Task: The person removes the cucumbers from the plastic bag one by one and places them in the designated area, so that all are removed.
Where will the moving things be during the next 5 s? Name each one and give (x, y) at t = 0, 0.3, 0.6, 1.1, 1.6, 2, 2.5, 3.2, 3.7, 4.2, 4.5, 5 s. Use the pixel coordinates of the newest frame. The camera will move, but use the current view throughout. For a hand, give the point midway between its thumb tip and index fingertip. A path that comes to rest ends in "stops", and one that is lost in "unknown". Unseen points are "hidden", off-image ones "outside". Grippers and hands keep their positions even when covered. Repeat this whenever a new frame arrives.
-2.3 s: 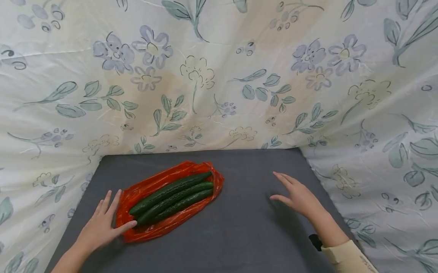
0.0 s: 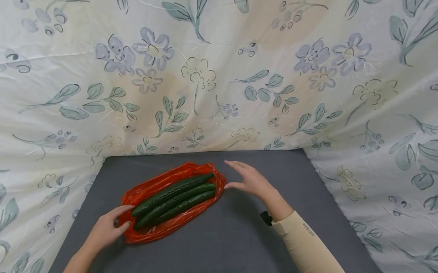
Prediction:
slender green cucumber: (172, 191) (172, 191) (172, 191) (172, 191) (172, 191) (172, 191) (173, 192) (172, 178) (209, 158) (247, 157) (257, 163) (265, 164)
right hand: (226, 175) (218, 176) (212, 175) (200, 178) (191, 180) (188, 184) (187, 187) (189, 173) (227, 157) (263, 160) (272, 165) (277, 166)

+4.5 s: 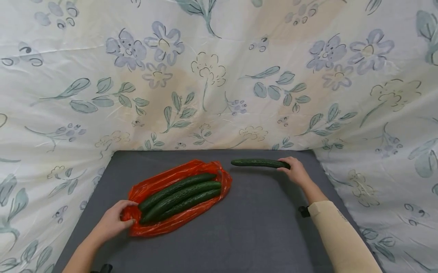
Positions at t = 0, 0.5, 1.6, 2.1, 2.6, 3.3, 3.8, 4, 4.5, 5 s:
slender green cucumber: (265, 163) (273, 164) stops
right hand: (280, 165) (285, 167) (285, 165) (272, 157) (254, 157) (221, 169) (198, 188) stops

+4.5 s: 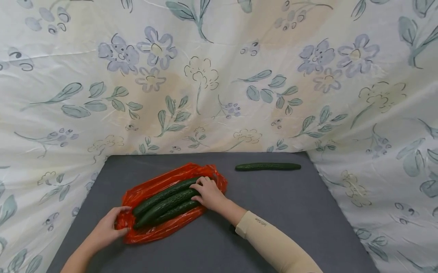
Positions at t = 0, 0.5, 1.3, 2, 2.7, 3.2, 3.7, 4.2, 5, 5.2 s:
curved green cucumber: (173, 201) (173, 200) (176, 190) (218, 165) (248, 164) (264, 167) (269, 172) stops
right hand: (191, 194) (190, 193) (195, 179) (232, 165) (260, 164) (278, 169) (282, 173) (282, 174) (275, 168) (269, 168)

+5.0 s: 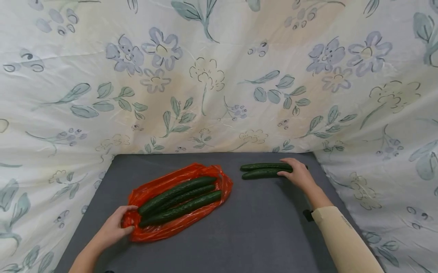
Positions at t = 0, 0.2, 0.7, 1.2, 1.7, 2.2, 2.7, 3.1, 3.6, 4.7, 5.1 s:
long dark green cucumber: (175, 191) (175, 191) (175, 191) (175, 191) (175, 191) (175, 191) (175, 191) (175, 191) (176, 191) (176, 185) (191, 175)
right hand: (281, 168) (275, 167) (263, 167) (245, 168) (226, 171) (208, 174) (193, 180) (193, 183) (192, 185) (197, 178) (214, 170)

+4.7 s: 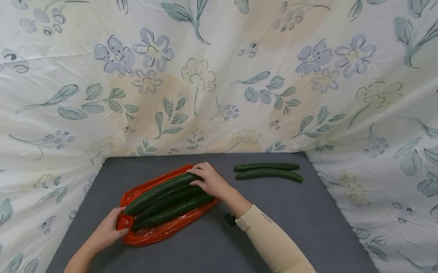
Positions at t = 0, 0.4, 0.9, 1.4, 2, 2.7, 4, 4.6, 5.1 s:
long dark green cucumber: (168, 187) (184, 176) (206, 168) (225, 167) (247, 168) (266, 175) (270, 180) stops
right hand: (190, 179) (206, 171) (225, 167) (244, 167) (263, 169) (283, 177) (282, 177) (266, 170) (243, 171)

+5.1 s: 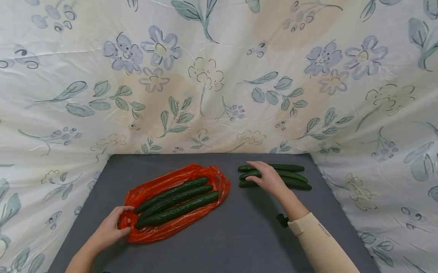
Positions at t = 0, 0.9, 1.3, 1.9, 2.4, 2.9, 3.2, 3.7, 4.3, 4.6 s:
straight tapered green cucumber: (180, 209) (180, 209) (178, 211) (178, 210) (173, 202) (181, 190) (206, 180) (255, 178) (273, 188) (277, 190)
right hand: (248, 171) (202, 189) (197, 202) (197, 204) (193, 195) (205, 183) (230, 176) (273, 180) (293, 189) (298, 192)

